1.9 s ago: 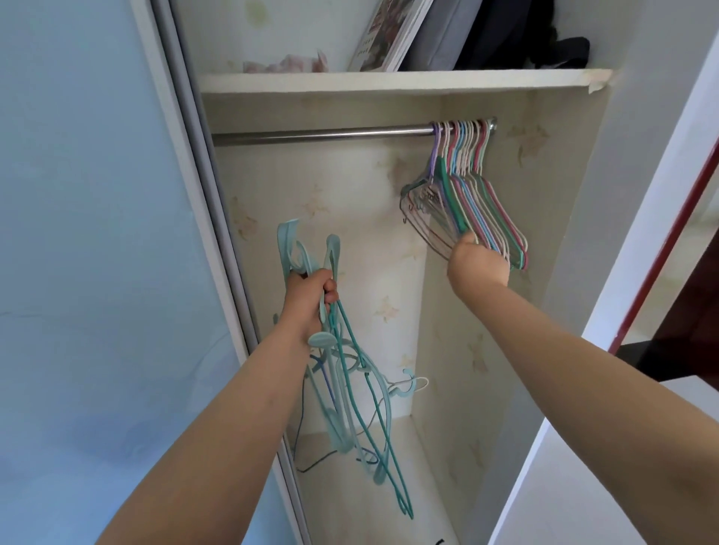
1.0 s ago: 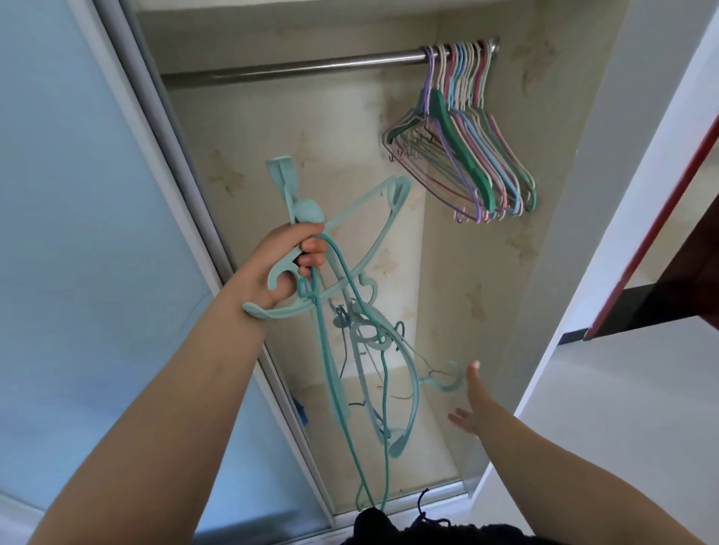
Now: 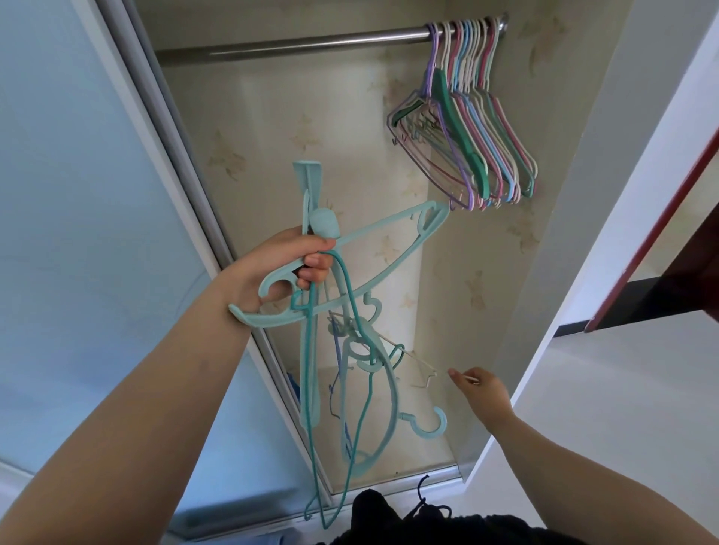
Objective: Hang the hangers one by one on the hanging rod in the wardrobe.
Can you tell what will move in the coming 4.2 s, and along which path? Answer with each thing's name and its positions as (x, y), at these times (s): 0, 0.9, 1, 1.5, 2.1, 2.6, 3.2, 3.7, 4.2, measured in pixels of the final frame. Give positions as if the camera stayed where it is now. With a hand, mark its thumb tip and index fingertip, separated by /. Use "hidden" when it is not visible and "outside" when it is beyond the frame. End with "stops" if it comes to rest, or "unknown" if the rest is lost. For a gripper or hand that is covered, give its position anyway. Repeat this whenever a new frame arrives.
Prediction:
bunch of teal and blue hangers: (337, 320) (351, 332) (353, 335) (345, 354) (340, 361) (336, 361) (351, 364) (357, 353) (359, 362)
white wire hanger: (393, 354) (426, 350) (428, 350) (435, 340) (410, 327) (411, 348) (426, 336) (428, 322) (423, 338)
light teal plastic hanger: (374, 399) (396, 386) (399, 384) (409, 403) (402, 418) (412, 420) (417, 413) (431, 409) (430, 427)
teal-green wire hanger: (339, 388) (369, 379) (371, 382) (380, 396) (371, 404) (368, 423) (394, 417) (398, 398) (397, 410)
light teal plastic hanger: (351, 264) (364, 275) (369, 281) (372, 290) (376, 283) (373, 287) (378, 285) (390, 271) (391, 286)
left hand: (334, 243)/(326, 245) (341, 252)/(333, 266) (345, 266)/(337, 275) (326, 286)/(329, 304) (318, 290)/(315, 312) (312, 299)/(321, 320) (323, 304)/(341, 315) (329, 301)/(344, 306) (333, 308)/(343, 314)
right hand: (451, 370)/(461, 389) (484, 393)/(479, 406) (486, 383)/(483, 402) (502, 382)/(501, 410) (481, 375)/(485, 405) (490, 403)/(506, 422) (511, 378)/(526, 407) (525, 347)/(545, 373) (513, 352)/(528, 376)

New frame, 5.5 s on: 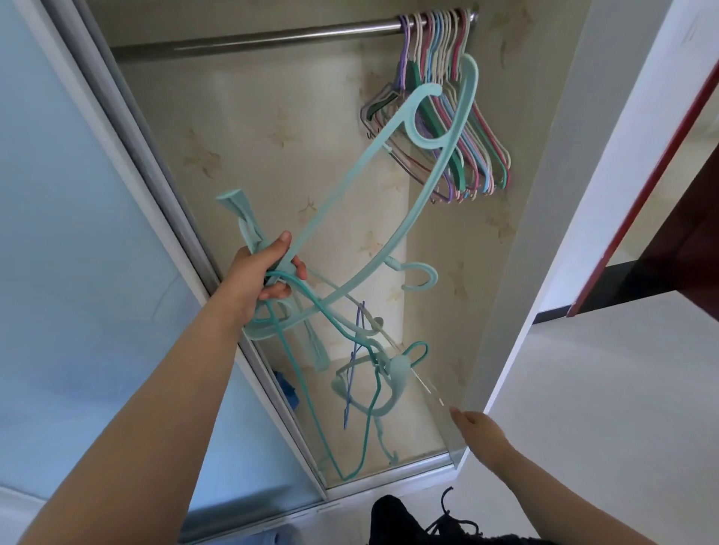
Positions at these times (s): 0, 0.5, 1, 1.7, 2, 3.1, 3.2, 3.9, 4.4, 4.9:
bunch of teal and blue hangers: (315, 309) (320, 316) (323, 328) (323, 352) (322, 357) (323, 335) (322, 335) (311, 341) (318, 366) (331, 371)
white wire hanger: (399, 354) (431, 359) (450, 361) (432, 335) (435, 335) (442, 343) (444, 351) (472, 388) (418, 416) (440, 429)
light teal plastic hanger: (380, 393) (360, 405) (348, 421) (349, 462) (336, 460) (342, 415) (342, 410) (339, 400) (336, 437) (358, 438)
teal-green wire hanger: (331, 371) (318, 383) (304, 400) (277, 430) (276, 437) (291, 406) (291, 411) (313, 407) (333, 426) (344, 432)
light teal plastic hanger: (376, 214) (379, 244) (391, 279) (404, 326) (396, 321) (392, 283) (380, 278) (338, 272) (335, 287) (350, 288)
left hand: (289, 231)/(297, 263) (299, 247)/(306, 269) (310, 276)/(315, 279) (328, 306)/(338, 311) (329, 309)/(332, 319) (324, 280)/(325, 289) (319, 278)/(321, 284) (296, 278)/(301, 282) (293, 307)/(298, 309) (307, 315)/(312, 320)
right hand: (451, 406)/(469, 430) (494, 362)/(505, 384) (508, 318)/(529, 329) (502, 280)/(502, 289) (509, 269)/(509, 284) (496, 297)/(521, 313) (508, 310)/(523, 324) (482, 351)/(470, 330) (454, 366)/(450, 366) (463, 361)/(431, 356)

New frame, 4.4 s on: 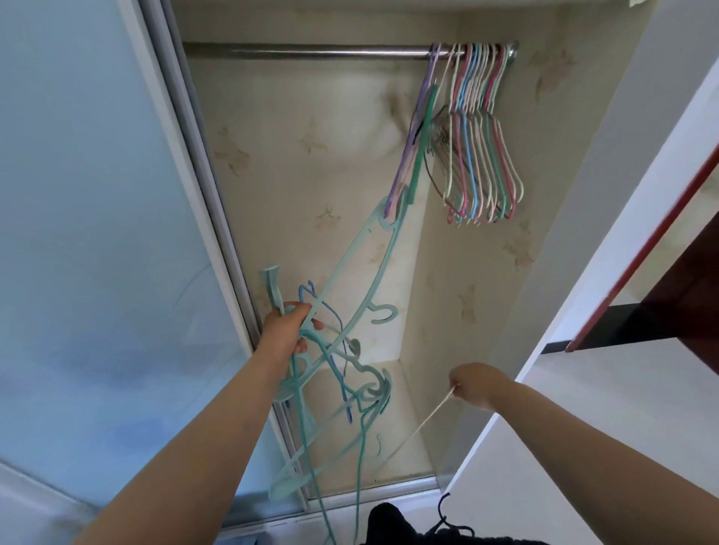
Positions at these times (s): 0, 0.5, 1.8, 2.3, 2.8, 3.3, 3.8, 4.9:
bunch of teal and blue hangers: (326, 371) (338, 377) (334, 347) (330, 356) (324, 369) (317, 356) (311, 320) (309, 293)
white wire hanger: (418, 433) (442, 448) (485, 336) (462, 332) (466, 357) (413, 353) (387, 256) (314, 188)
light teal plastic hanger: (337, 444) (359, 448) (346, 410) (348, 413) (350, 428) (333, 397) (327, 357) (325, 326)
teal-green wire hanger: (335, 433) (345, 441) (333, 393) (328, 401) (329, 421) (347, 403) (339, 361) (340, 328)
light teal plastic hanger: (351, 294) (365, 297) (374, 281) (367, 296) (344, 300) (322, 283) (300, 244) (300, 219)
purple wire hanger: (407, 157) (407, 157) (402, 156) (385, 157) (389, 162) (382, 158) stops
left hand: (307, 309)/(312, 312) (320, 319)/(325, 324) (335, 287)/(339, 294) (325, 306)/(329, 313) (313, 318)/(317, 326) (301, 284)/(303, 296) (287, 250)/(294, 259) (282, 219)/(292, 230)
right hand: (458, 386)/(454, 386) (469, 382)/(437, 373) (413, 206)/(427, 231) (453, 212)/(443, 223) (440, 216)/(465, 221) (401, 274)/(381, 262) (367, 126)/(356, 113) (315, 80)/(299, 67)

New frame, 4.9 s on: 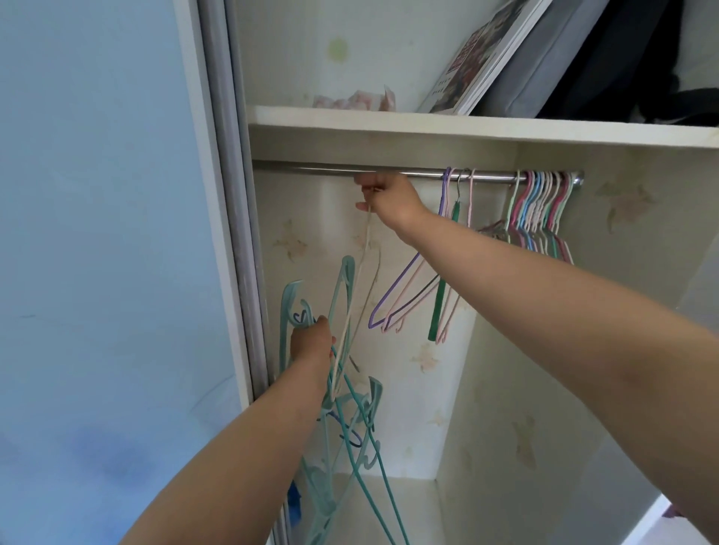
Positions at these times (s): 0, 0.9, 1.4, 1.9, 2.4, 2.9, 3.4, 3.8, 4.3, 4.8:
bunch of teal and blue hangers: (337, 405) (348, 384) (362, 379) (364, 400) (359, 450) (347, 487) (337, 483) (335, 474) (341, 473) (341, 464)
white wire hanger: (359, 292) (423, 257) (432, 248) (489, 289) (482, 284) stops
light teal plastic hanger: (348, 449) (368, 437) (382, 444) (373, 462) outside outside outside outside outside outside
teal-green wire hanger: (365, 455) (373, 426) (387, 428) (396, 464) (405, 534) outside outside outside outside outside
light teal plastic hanger: (340, 320) (358, 299) (382, 296) (381, 308) (382, 354) (393, 388) (387, 379) (379, 385) (391, 381) (380, 369)
purple wire hanger: (407, 281) (407, 281) (407, 281) (510, 297) (496, 282) stops
left hand: (323, 318)/(331, 331) (333, 297)/(335, 308) (353, 294)/(354, 304) (356, 310)/(356, 321) (363, 361)/(361, 367) (357, 386)/(356, 400) (346, 375)/(341, 394) (342, 378)/(337, 397) (351, 373)/(347, 392) (344, 375)/(341, 395)
right hand: (374, 197)/(361, 185) (414, 173)/(407, 151) (452, 190)/(440, 157) (459, 219)/(455, 185) (370, 499)/(390, 407) outside outside outside outside outside

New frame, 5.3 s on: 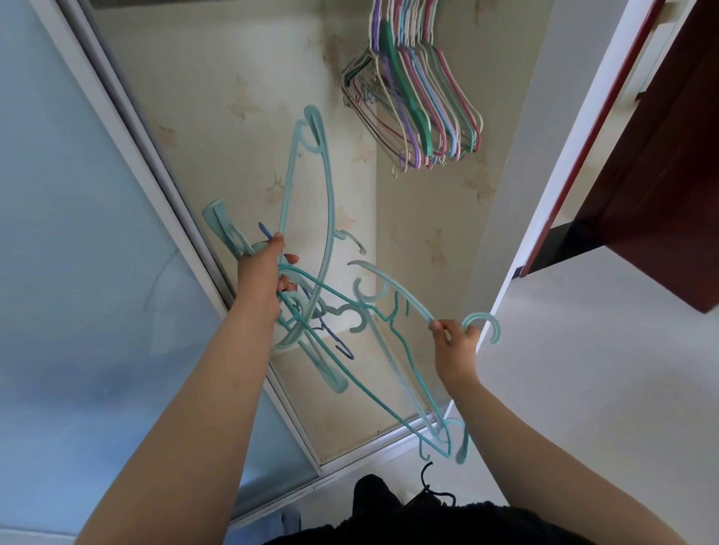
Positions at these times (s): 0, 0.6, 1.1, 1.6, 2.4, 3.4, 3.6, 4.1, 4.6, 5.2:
bunch of teal and blue hangers: (301, 303) (300, 306) (287, 310) (291, 322) (291, 320) (256, 217) (257, 217) (266, 236) (289, 257) (285, 283)
light teal plastic hanger: (416, 343) (437, 341) (458, 377) (433, 401) (436, 292) (359, 74) (368, 71) (378, 82) (374, 63) (374, 63)
teal-green wire hanger: (371, 354) (375, 365) (335, 375) (327, 381) (333, 378) (313, 282) (330, 265) (342, 279) (379, 309) (375, 332)
light teal plastic hanger: (309, 219) (306, 220) (310, 235) (312, 251) (305, 256) (255, 150) (251, 144) (257, 158) (284, 174) (284, 193)
left hand: (280, 235)/(285, 250) (273, 240)/(279, 255) (282, 244)/(285, 254) (284, 259)/(285, 269) (286, 261)/(283, 271) (242, 163)/(233, 177) (235, 150)/(235, 166) (236, 179)/(241, 182) (258, 195)/(265, 201) (268, 214)/(271, 219)
right hand: (435, 324)/(430, 327) (455, 321)/(453, 322) (462, 329)/(486, 325) (423, 309)/(432, 339) (465, 230)/(458, 241) (366, 1)/outside outside (364, 12)/outside (297, 221)/(306, 245) (289, 251)/(309, 241)

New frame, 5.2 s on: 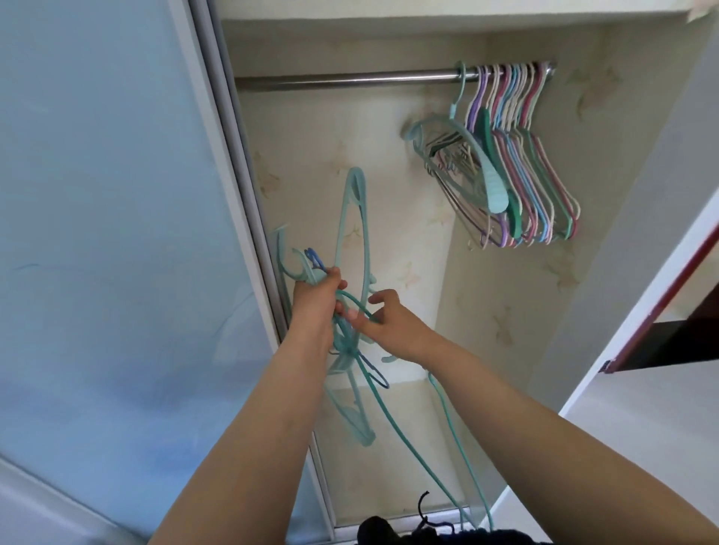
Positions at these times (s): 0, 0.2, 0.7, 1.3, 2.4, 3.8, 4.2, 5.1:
bunch of teal and blue hangers: (337, 337) (342, 335) (330, 348) (326, 334) (335, 319) (346, 329) (343, 317) (350, 304)
teal-green wire hanger: (416, 410) (405, 411) (435, 374) (415, 310) (457, 173) (457, 187) stops
light teal plastic hanger: (355, 253) (374, 262) (351, 292) (336, 280) (326, 246) (411, 313) (422, 275) (452, 144)
left hand: (336, 269)/(338, 274) (345, 275)/(347, 281) (331, 290)/(334, 295) (323, 282)/(326, 285) (313, 251)/(316, 252) (346, 258)/(349, 265) (334, 245)/(339, 253) (341, 225)/(344, 226)
right hand: (347, 309)/(369, 300) (339, 348)/(362, 319) (435, 346)/(467, 349) (402, 296)/(425, 270) (474, 223)/(496, 215) (448, 365)/(452, 352) (457, 300)/(461, 303) (481, 146)/(483, 162)

